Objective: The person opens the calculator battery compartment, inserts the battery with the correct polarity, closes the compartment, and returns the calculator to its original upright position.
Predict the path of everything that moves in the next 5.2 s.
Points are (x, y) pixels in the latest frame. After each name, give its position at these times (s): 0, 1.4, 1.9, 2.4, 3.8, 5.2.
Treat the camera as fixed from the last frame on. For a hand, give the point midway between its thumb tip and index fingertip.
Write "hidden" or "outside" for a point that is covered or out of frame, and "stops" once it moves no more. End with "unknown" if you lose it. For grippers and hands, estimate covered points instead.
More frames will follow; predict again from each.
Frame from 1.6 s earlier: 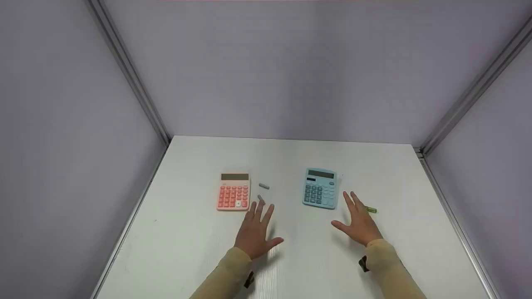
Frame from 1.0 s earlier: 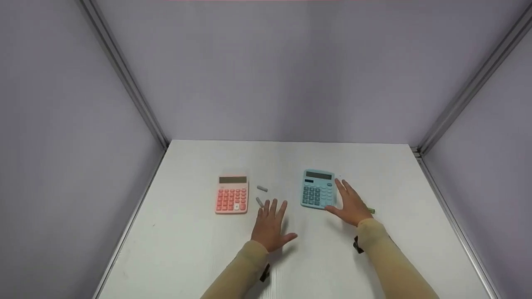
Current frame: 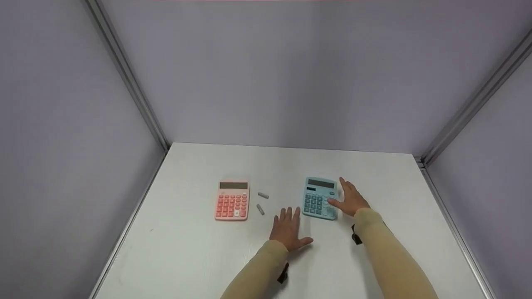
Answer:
light blue calculator: (320, 199) (320, 199) (320, 197) (318, 199) (314, 214) (309, 231)
right hand: (334, 189) (333, 190) (332, 189) (330, 189) (324, 202) (320, 215)

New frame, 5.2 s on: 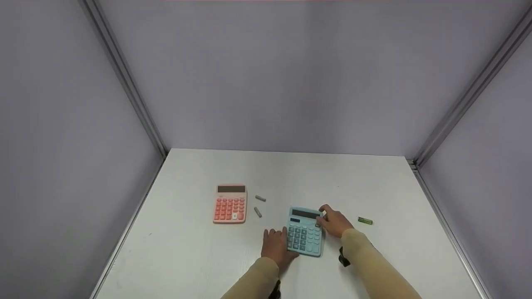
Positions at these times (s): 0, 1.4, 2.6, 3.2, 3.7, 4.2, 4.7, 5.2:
light blue calculator: (305, 232) (307, 231) (309, 226) (310, 224) stops
left hand: (290, 241) (293, 241) (294, 239) (296, 238) (295, 234) (295, 232) (295, 233) (293, 227)
right hand: (316, 216) (318, 211) (320, 206) stops

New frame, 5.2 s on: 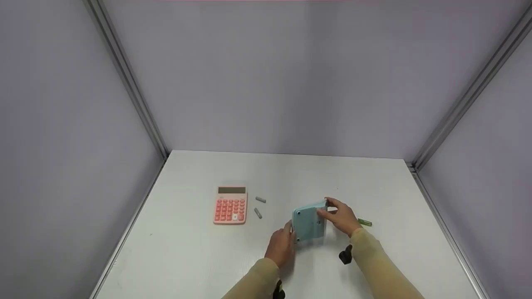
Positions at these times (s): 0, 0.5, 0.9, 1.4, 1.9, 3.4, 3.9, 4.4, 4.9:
light blue calculator: (309, 222) (310, 225) (313, 227) (316, 228) (314, 228) (311, 240) stops
light blue battery cover: hidden hidden (326, 226) (328, 228) hidden (322, 236) stops
left hand: (293, 228) (294, 229) (296, 230) (299, 232) (298, 233) (294, 244) (294, 244) (295, 243) (298, 243)
right hand: (321, 204) (322, 206) (324, 211) (327, 212) (324, 216) (320, 231) stops

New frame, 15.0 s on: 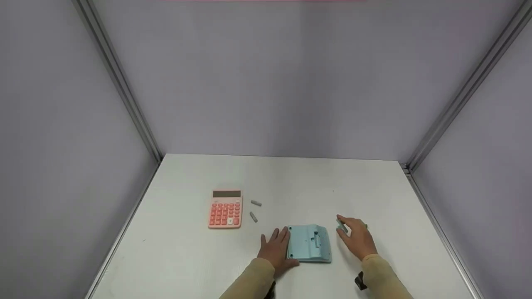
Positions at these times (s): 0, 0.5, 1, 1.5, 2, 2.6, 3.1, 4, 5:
light blue battery cover: (343, 226) (369, 225) (380, 230) (380, 236) (379, 237) (379, 238) hidden hidden (382, 241)
right hand: (337, 224) (362, 222) (374, 227) (377, 235) (375, 236) (374, 235) (363, 226) (349, 220) (349, 224)

